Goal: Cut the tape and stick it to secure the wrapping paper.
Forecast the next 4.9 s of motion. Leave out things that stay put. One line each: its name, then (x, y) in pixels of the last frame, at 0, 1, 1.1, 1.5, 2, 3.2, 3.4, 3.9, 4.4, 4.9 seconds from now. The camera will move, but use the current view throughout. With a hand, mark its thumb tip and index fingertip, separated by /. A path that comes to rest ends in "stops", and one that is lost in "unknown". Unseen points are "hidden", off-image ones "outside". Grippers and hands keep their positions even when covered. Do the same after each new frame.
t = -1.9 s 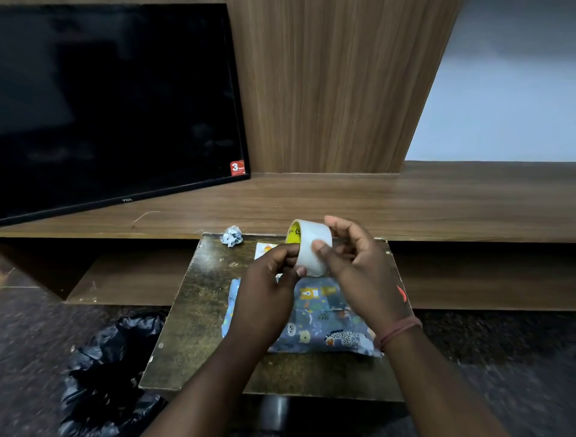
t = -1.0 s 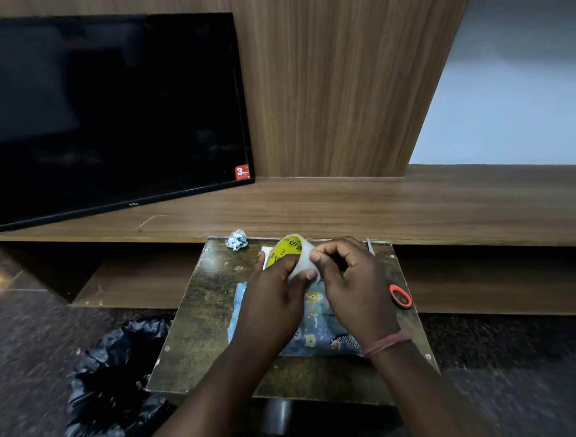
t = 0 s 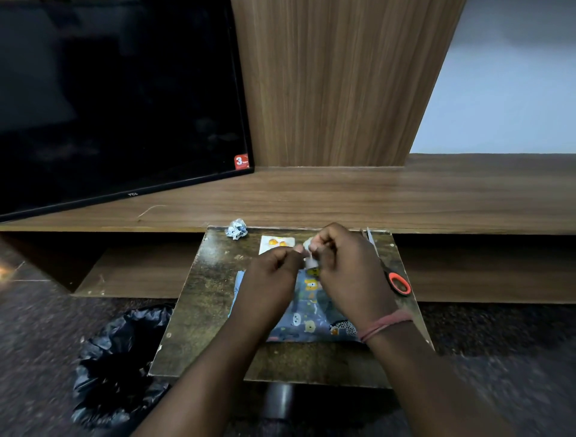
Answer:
tape roll with yellow core: (309, 257) (306, 269) (308, 267) (298, 250) (293, 250) (291, 280) (285, 274) (273, 249) (247, 221) (241, 223)
black and orange scissors: (390, 273) (390, 273) (390, 273) (390, 273) hidden (382, 249) (354, 234) (354, 245) (339, 270) (352, 260)
left hand: (300, 242)/(308, 259) (297, 245)/(281, 242) (296, 243)/(291, 248) (309, 267)/(312, 228) (304, 251)/(310, 241) (290, 229)/(294, 246) (286, 222)/(291, 238) (290, 200)/(287, 221) (285, 178)/(277, 202) (270, 177)/(266, 201)
right hand: (320, 247)/(313, 249) (317, 235)/(312, 238) (320, 229)/(316, 233) (314, 231)/(311, 236) (328, 208)/(302, 232) (384, 262)/(394, 273) (352, 255)/(350, 257) (334, 262)/(334, 271) (320, 305)/(329, 288) (331, 296)/(341, 278)

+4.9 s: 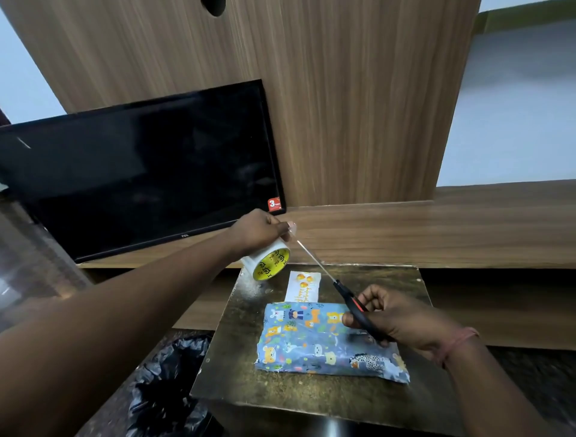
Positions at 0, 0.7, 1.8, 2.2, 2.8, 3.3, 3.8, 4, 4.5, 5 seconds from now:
tape roll with yellow core: (267, 260) (278, 266) (288, 260) (281, 257) (287, 294) (301, 298) (304, 298) (308, 289) (298, 281) (321, 270)
black and orange scissors: (343, 291) (337, 287) (341, 282) (361, 281) (335, 308) (332, 328) stops
left hand: (291, 220)/(289, 240) (301, 224)/(298, 244) (310, 225)/(309, 233) (291, 222)/(293, 228) (277, 255)/(284, 260) (309, 267)/(311, 269) (320, 275)/(319, 269) (332, 303)/(300, 245) (319, 298)/(297, 247) (323, 281)/(315, 297)
right hand: (341, 326)/(355, 310) (328, 319)/(348, 305) (324, 312)/(348, 301) (359, 305)/(377, 300) (353, 323)/(355, 323) (303, 286)/(313, 270) (320, 279)/(317, 285) (329, 280)/(327, 285) (321, 276)/(323, 284) (356, 268)/(355, 268)

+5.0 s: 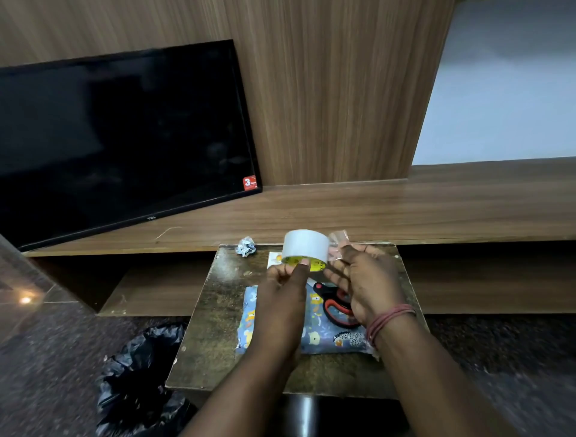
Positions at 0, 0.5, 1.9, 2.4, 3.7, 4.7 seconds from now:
tape roll with yellow core: (305, 250) (279, 259) (237, 261) (231, 256) (230, 245) (237, 229)
black and orange scissors: (326, 293) (326, 293) (300, 284) (306, 282) (296, 250) (264, 251)
left hand: (308, 261)/(300, 278) (284, 244)/(312, 256) (252, 238)/(263, 242) (266, 245)/(259, 244) (233, 227)/(251, 237) (235, 212)/(256, 220)
right hand: (341, 246)/(340, 246) (315, 252)/(314, 255) (294, 268)/(295, 272) (300, 261)/(311, 278) (303, 281)/(307, 285) (271, 263)/(278, 291)

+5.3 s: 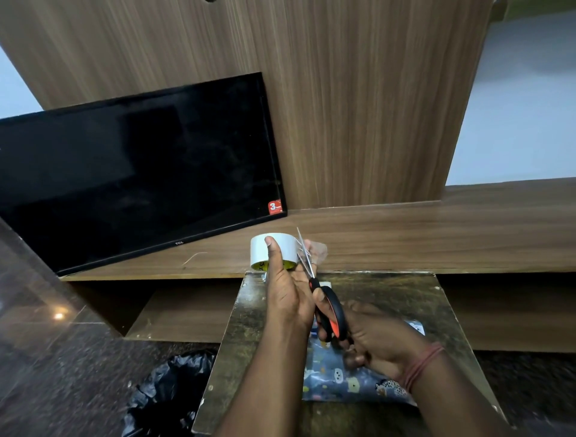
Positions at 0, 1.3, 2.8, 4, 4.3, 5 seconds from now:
tape roll with yellow core: (274, 251) (279, 255) (288, 258) (282, 264) (280, 268) (304, 273)
black and orange scissors: (316, 286) (318, 282) (326, 278) (401, 297) (433, 298) (419, 313)
piece of clear tape: hidden hidden hidden (325, 267) (325, 271) (352, 287)
left hand: (272, 238)/(306, 244) (269, 243)/(305, 247) (273, 247)/(312, 256) (268, 248)/(308, 255) (267, 251)/(309, 260) (288, 256)/(335, 266)
right hand: (311, 295)/(321, 322) (315, 285)/(321, 325) (326, 279)/(330, 325) (380, 307)/(410, 330) (419, 311)/(442, 327) (438, 327)/(438, 328)

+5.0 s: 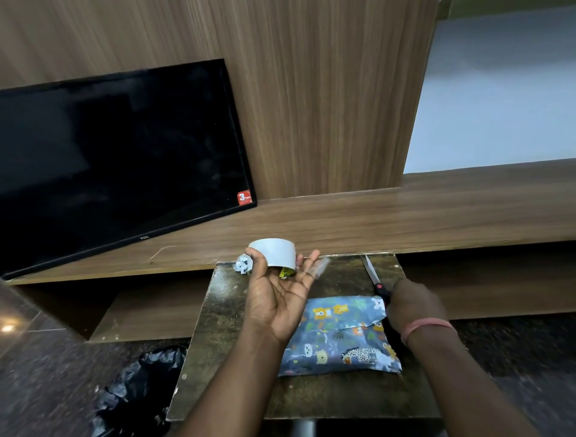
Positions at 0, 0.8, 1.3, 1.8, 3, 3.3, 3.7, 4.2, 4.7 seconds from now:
tape roll with yellow core: (273, 256) (289, 255) (291, 257) (292, 259) (387, 264) (376, 265) stops
black and orange scissors: (380, 287) (389, 300) stops
piece of clear tape: (319, 268) hidden hidden hidden (345, 294) (339, 295) (323, 279) (318, 263) (315, 264)
left hand: (257, 242)/(303, 249) (273, 247)/(309, 249) (268, 246)/(330, 259) (268, 247)/(335, 268) (282, 246)/(328, 256) (277, 250)/(324, 257) (270, 248)/(303, 247) (306, 264)/(298, 241) (320, 265)/(302, 239)
right hand: (396, 299)/(396, 300) (309, 265)/(310, 268) (306, 269)/(306, 272) (308, 264)/(312, 266) (410, 272)/(399, 267) (389, 284)/(382, 272) (352, 254)/(354, 260) (315, 275)/(315, 275) (319, 274)/(319, 278)

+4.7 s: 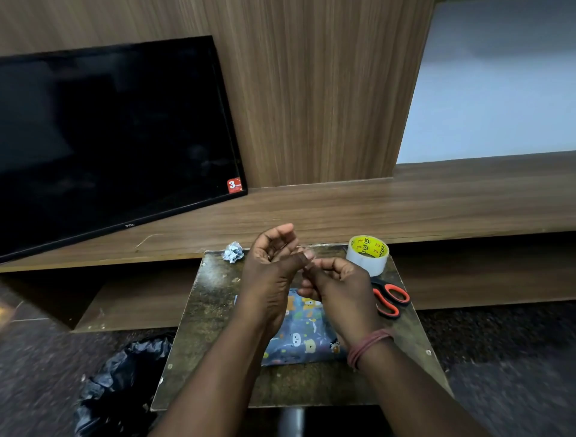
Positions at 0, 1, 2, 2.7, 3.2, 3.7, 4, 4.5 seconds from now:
piece of clear tape: (305, 253) (297, 250) (296, 246) (300, 251) (311, 263) (275, 310) (264, 312) (264, 304)
left hand: (310, 254)/(292, 226) (288, 252)/(281, 234) (287, 253)/(276, 223) (296, 262)/(290, 225) (249, 254)/(248, 227) (272, 334)/(269, 313) (247, 325)/(259, 329) (265, 296)/(238, 315)
right hand: (308, 263)/(308, 267) (315, 258)/(304, 264) (314, 258)/(308, 262) (308, 260)/(308, 257) (323, 261)/(327, 257) (280, 306)/(284, 299) (269, 312)/(272, 306) (273, 315)/(270, 308)

